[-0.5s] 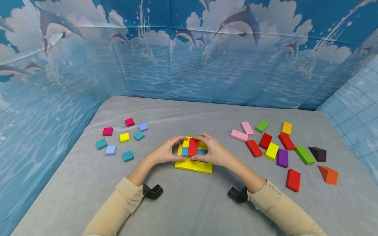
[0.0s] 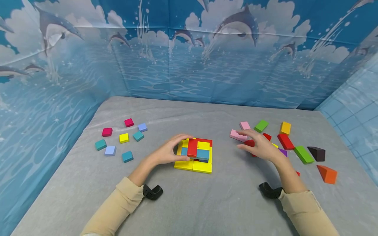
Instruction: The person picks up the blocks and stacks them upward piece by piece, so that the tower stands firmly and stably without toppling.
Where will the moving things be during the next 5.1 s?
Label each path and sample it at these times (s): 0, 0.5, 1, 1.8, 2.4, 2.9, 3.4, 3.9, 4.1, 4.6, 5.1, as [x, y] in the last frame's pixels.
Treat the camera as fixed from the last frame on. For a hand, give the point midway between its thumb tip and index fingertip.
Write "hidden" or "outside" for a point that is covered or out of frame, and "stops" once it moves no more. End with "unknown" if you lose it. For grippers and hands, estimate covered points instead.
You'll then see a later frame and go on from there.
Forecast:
red rectangular block: [250, 144] [250, 144] [240, 146] [202, 148] [202, 151] stops
pink rectangular block: [237, 136] [237, 136] [237, 136] [237, 136] [237, 136] [238, 136] [238, 136] [205, 140] [200, 140] stops
right hand: [243, 140] [259, 148] [246, 146] [206, 149] [214, 143] [247, 137] [247, 137] [216, 142] [210, 143] [207, 142] [216, 135]

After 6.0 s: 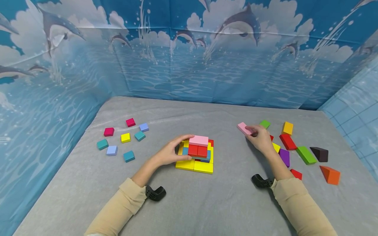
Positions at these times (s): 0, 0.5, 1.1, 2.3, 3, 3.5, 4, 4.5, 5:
pink rectangular block: [245, 129] [223, 131] [199, 148] [199, 150] stops
yellow rectangular block: [276, 147] [276, 147] [276, 147] [276, 147] [276, 147] [273, 153] [267, 155] [243, 141] [203, 139]
right hand: [252, 131] [231, 134] [209, 152] [209, 148] [257, 140] [278, 152] [276, 154] [254, 142] [214, 140]

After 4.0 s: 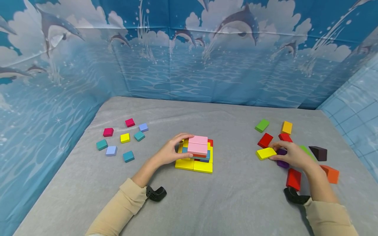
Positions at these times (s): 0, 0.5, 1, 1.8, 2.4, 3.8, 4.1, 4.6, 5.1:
yellow rectangular block: [266, 153] [242, 139] [203, 138] [199, 138] stops
purple rectangular block: [283, 163] [283, 163] [283, 163] [283, 163] [283, 163] [221, 146] [204, 148] [198, 147] [198, 146]
right hand: [276, 153] [254, 141] [214, 139] [210, 139] [276, 144] [231, 148] [213, 149] [208, 149] [209, 143]

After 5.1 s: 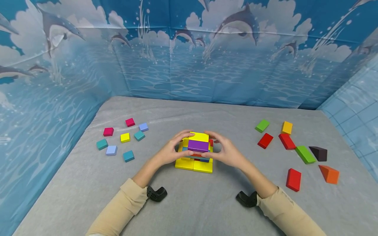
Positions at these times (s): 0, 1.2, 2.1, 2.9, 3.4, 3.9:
red rectangular block: [265, 140] [265, 141] [231, 133] [199, 134] stops
right hand: [209, 143] [271, 138] [242, 135] [208, 137] [225, 133] [294, 163]

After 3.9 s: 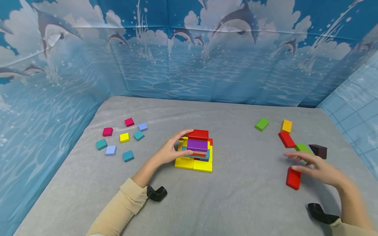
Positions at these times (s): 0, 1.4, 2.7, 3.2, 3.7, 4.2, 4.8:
red rectangular block: [294, 178] [252, 152] [198, 142] stops
right hand: [294, 161] [264, 153] [212, 144] [208, 140] [216, 135] [264, 120] [260, 127]

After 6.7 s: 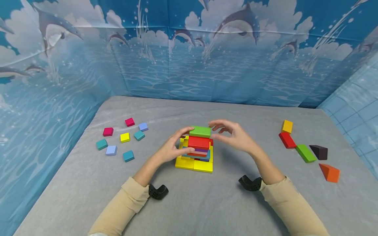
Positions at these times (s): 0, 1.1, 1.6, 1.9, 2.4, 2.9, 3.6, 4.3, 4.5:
red rectangular block: [287, 140] [283, 140] [239, 129] [208, 140] [200, 140] stops
left hand: [199, 139] [198, 138] [199, 139] [199, 139] [200, 138] [198, 138] [181, 125] [151, 126] [151, 126]
right hand: [218, 130] [290, 142] [249, 134] [219, 144] [210, 145] [211, 139] stops

